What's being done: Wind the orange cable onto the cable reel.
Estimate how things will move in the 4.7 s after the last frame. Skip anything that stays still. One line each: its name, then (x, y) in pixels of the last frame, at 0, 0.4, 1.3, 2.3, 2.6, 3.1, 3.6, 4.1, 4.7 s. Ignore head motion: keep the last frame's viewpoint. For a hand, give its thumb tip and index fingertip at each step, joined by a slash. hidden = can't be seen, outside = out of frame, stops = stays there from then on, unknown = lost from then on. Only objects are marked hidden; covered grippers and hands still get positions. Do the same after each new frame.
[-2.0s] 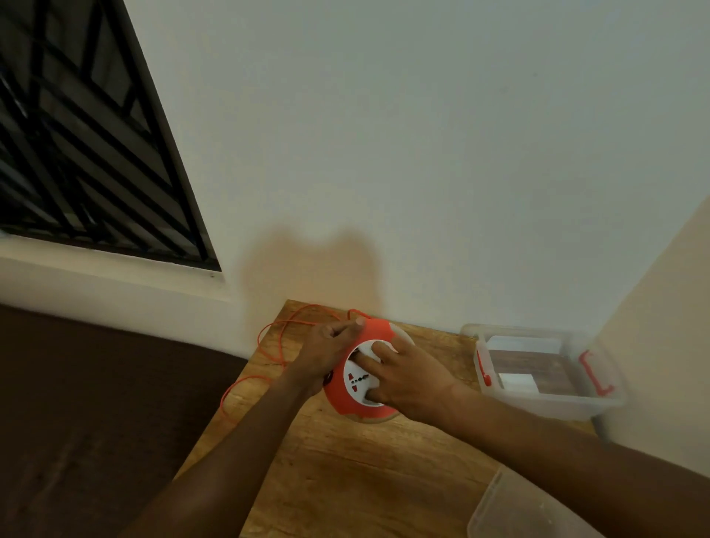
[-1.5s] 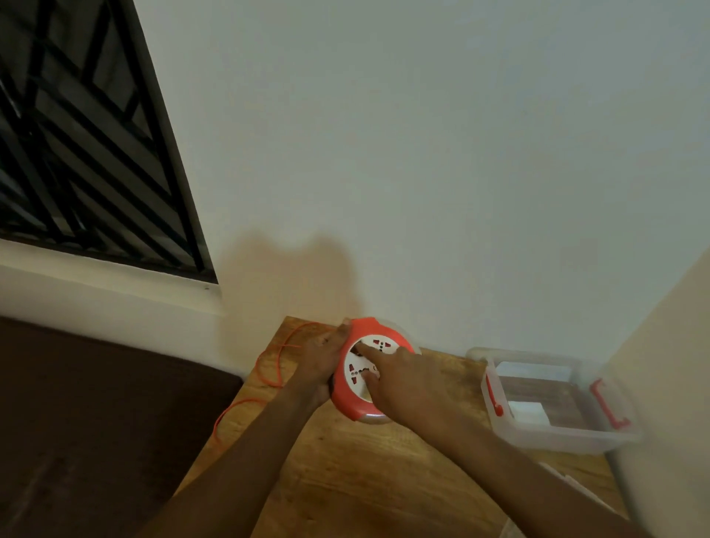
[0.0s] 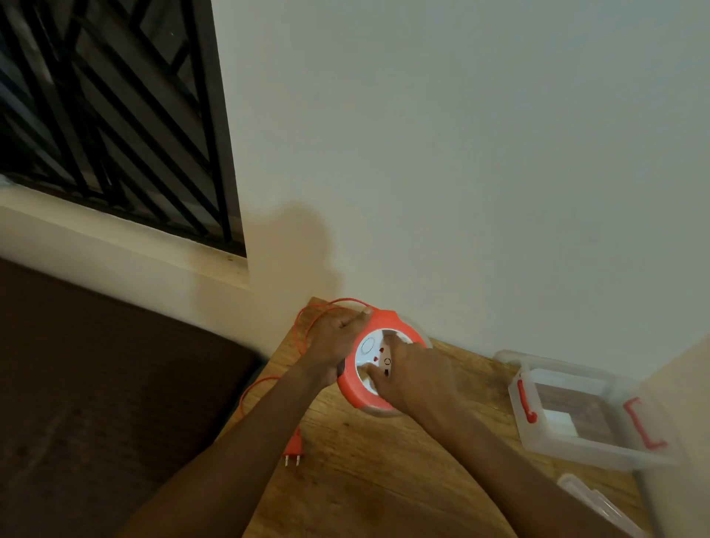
orange cable with plug: (283, 372) (287, 339) (303, 347) (306, 347) (308, 348) (307, 347) (307, 350) (307, 349) (294, 357)
left hand: (370, 310)/(379, 323) (360, 313)/(366, 321) (384, 315)/(386, 333) (385, 321)/(390, 338) (382, 316)/(391, 331) (373, 317)/(380, 332) (384, 322)/(387, 344) (388, 321)/(394, 340) (374, 314)/(382, 330)
right hand: (365, 359)/(386, 326) (393, 389)/(369, 368) (379, 376)/(382, 332) (407, 402)/(368, 366) (384, 355)/(388, 333) (409, 399)/(380, 365) (407, 402)/(366, 372) (405, 394)/(369, 366) (408, 391)/(392, 367)

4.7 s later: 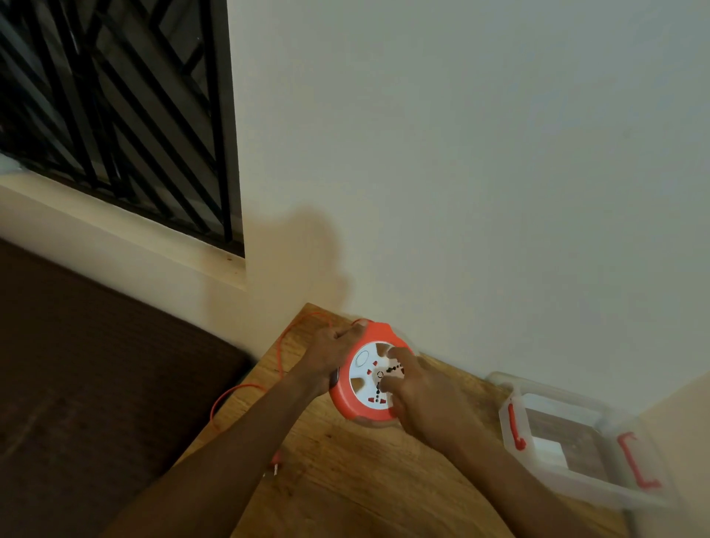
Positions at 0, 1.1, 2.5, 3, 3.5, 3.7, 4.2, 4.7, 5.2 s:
orange and white cable reel: (375, 374) (386, 358) (382, 372) (372, 370) (374, 387) (377, 387) (370, 392) (390, 358) (389, 374)
orange cable with plug: (280, 361) (277, 360) (245, 380) (232, 391) (233, 386) (233, 385) (243, 381) (303, 354) (300, 389)
left hand: (365, 323)/(372, 340) (360, 316)/(368, 325) (380, 322)/(389, 329) (369, 317)/(374, 324) (384, 334)/(388, 347) (385, 334)/(389, 348) (389, 330)/(390, 343) (375, 309)/(383, 316) (369, 326)/(378, 334)
right hand: (393, 405)/(379, 379) (387, 354)/(396, 336) (376, 397)/(375, 345) (399, 411)/(376, 382) (389, 415)/(351, 392) (392, 415)/(352, 385) (386, 414)/(349, 382) (380, 375)/(379, 331) (389, 361)/(404, 345)

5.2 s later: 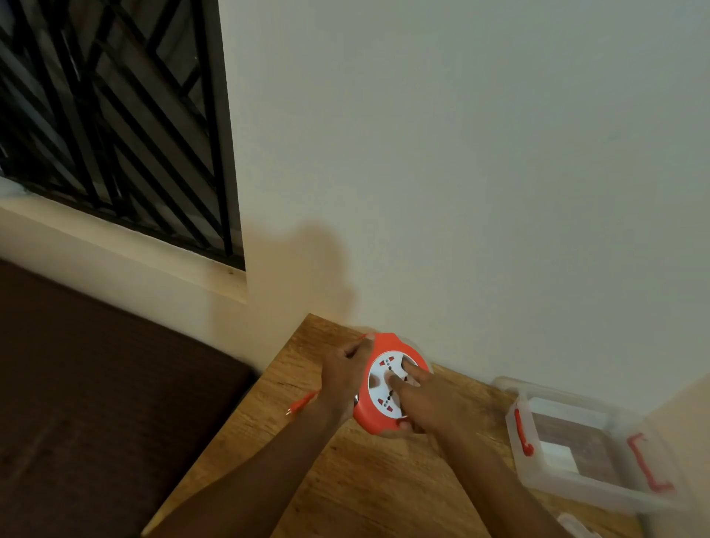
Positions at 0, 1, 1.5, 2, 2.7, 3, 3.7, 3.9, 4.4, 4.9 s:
orange and white cable reel: (392, 384) (425, 415) (458, 430) (458, 453) (468, 428) (435, 443) (403, 435) (398, 424) (381, 409) (377, 399)
orange cable with plug: (302, 403) (349, 396) (348, 360) (345, 392) (351, 382) (297, 378) (297, 378) (297, 378) (287, 372) (286, 370)
left hand: (369, 336)/(379, 344) (358, 419)/(358, 399) (288, 376)/(294, 382) (323, 361)/(318, 347) (341, 364)/(343, 369) (409, 396)/(407, 396) (382, 382)/(395, 399) (382, 371)/(392, 386) (372, 360)/(379, 376) (369, 352)/(375, 365)
right hand: (391, 370)/(406, 354) (432, 358)/(441, 389) (459, 376)/(472, 410) (454, 399)/(465, 427) (472, 377)/(484, 411) (434, 393)/(445, 418) (408, 378)/(418, 396) (402, 378)/(418, 375) (385, 449)/(364, 392) (386, 428)/(357, 378)

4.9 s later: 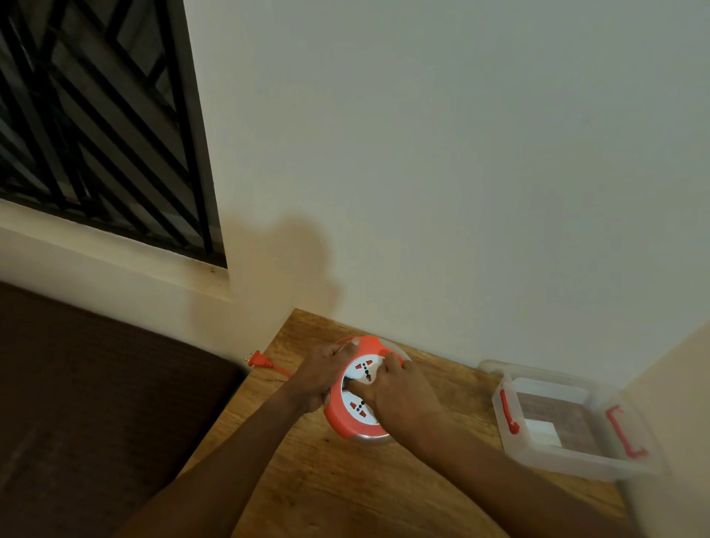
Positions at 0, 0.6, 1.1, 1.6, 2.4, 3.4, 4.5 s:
orange and white cable reel: (367, 389) (376, 371) (371, 394) (370, 422) (358, 435) (363, 390) (366, 384)
orange cable with plug: (274, 366) (298, 361) (283, 364) (306, 369) (288, 370) hidden hidden
left hand: (357, 343)/(364, 355) (357, 331)/(362, 347) (364, 350)/(368, 366) (374, 373)/(368, 393) (377, 388)/(368, 403) (359, 352)/(361, 363) (369, 345)/(371, 357)
right hand: (377, 417)/(347, 370) (381, 364)/(390, 346) (399, 426)/(369, 416) (392, 452)/(357, 440) (386, 433)/(346, 437) (355, 403)/(351, 359) (382, 402)/(346, 380)

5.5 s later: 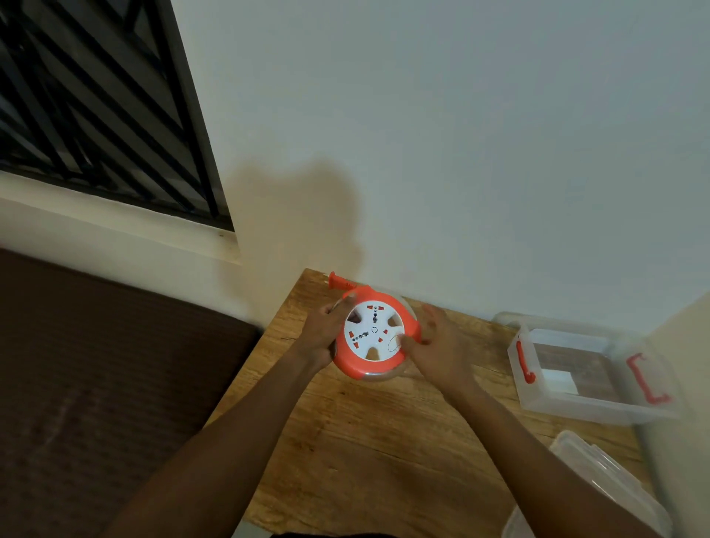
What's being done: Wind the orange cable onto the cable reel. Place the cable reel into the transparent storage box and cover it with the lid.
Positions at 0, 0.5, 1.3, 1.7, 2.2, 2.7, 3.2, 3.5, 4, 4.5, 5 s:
orange and white cable reel: (374, 333) (341, 345) (335, 342) stops
orange cable with plug: (342, 282) (308, 309) (302, 310) stops
transparent storage box: (588, 374) (588, 374) (588, 374) (588, 374) (598, 374) (593, 372) (565, 363) (510, 336) (440, 339) (445, 342) (446, 343)
transparent box lid: (588, 499) (588, 499) (588, 499) (588, 499) (588, 499) outside (653, 532) (578, 475) (458, 458) (441, 446) (435, 441)
left hand: (359, 298)/(363, 311) (326, 333)/(328, 323) (321, 343)/(315, 324) (481, 358)/(473, 350) (561, 356)/(536, 344) (545, 371)/(531, 358) (515, 358)/(500, 348) (460, 331)/(448, 324) (390, 328)/(384, 319) (393, 330)/(387, 323) (393, 335)/(391, 327)
right hand: (399, 336)/(411, 309) (363, 356)/(378, 343) (371, 362)/(377, 354) (490, 415)/(491, 407) (661, 498)/(676, 490) (632, 491)/(624, 473) (622, 505)/(621, 506) (588, 516)/(580, 516) (513, 493)/(504, 489) (503, 500)/(494, 491) (501, 481)/(494, 478)

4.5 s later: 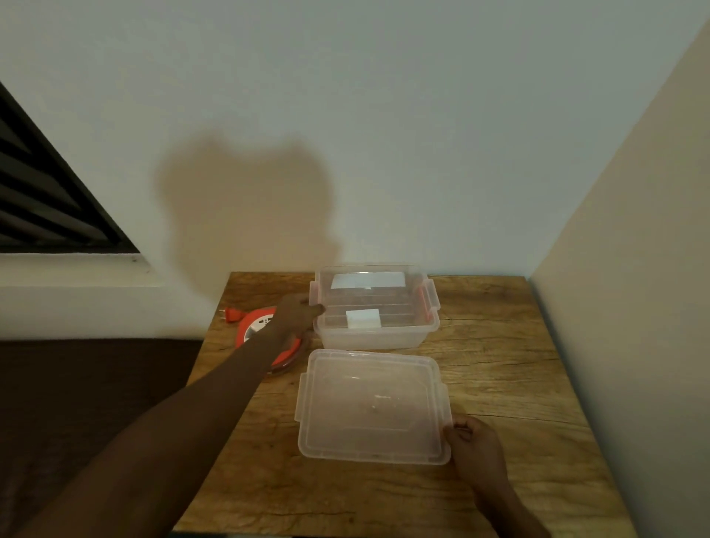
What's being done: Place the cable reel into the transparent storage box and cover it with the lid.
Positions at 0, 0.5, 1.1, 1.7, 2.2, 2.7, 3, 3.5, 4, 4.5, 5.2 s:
orange and white cable reel: (267, 337) (267, 337) (267, 337) (274, 340) (269, 338) (261, 350) (248, 366) (301, 290) (401, 287) (388, 311) (380, 308)
orange cable with plug: (233, 315) (233, 315) (233, 315) (238, 314) (243, 313) (248, 300) (252, 292) (259, 277) (366, 273) (355, 300) (336, 319)
left hand: (323, 310)/(318, 304) (324, 315)/(323, 307) (327, 313)/(324, 305) (271, 300)/(277, 309) (255, 306)/(250, 309) (261, 328)/(245, 327) (243, 337)/(231, 350) (286, 281)/(277, 262) (370, 276)/(367, 267) (368, 308)/(365, 299) (308, 304)/(305, 296)
right hand: (448, 431)/(439, 426) (445, 414)/(438, 414) (436, 413)/(437, 414) (383, 408)/(379, 376) (262, 367)/(272, 331) (261, 351)/(273, 349) (257, 361)/(272, 353) (329, 284)/(329, 276) (429, 283)/(430, 265) (411, 301)/(416, 289) (442, 324)/(446, 316)

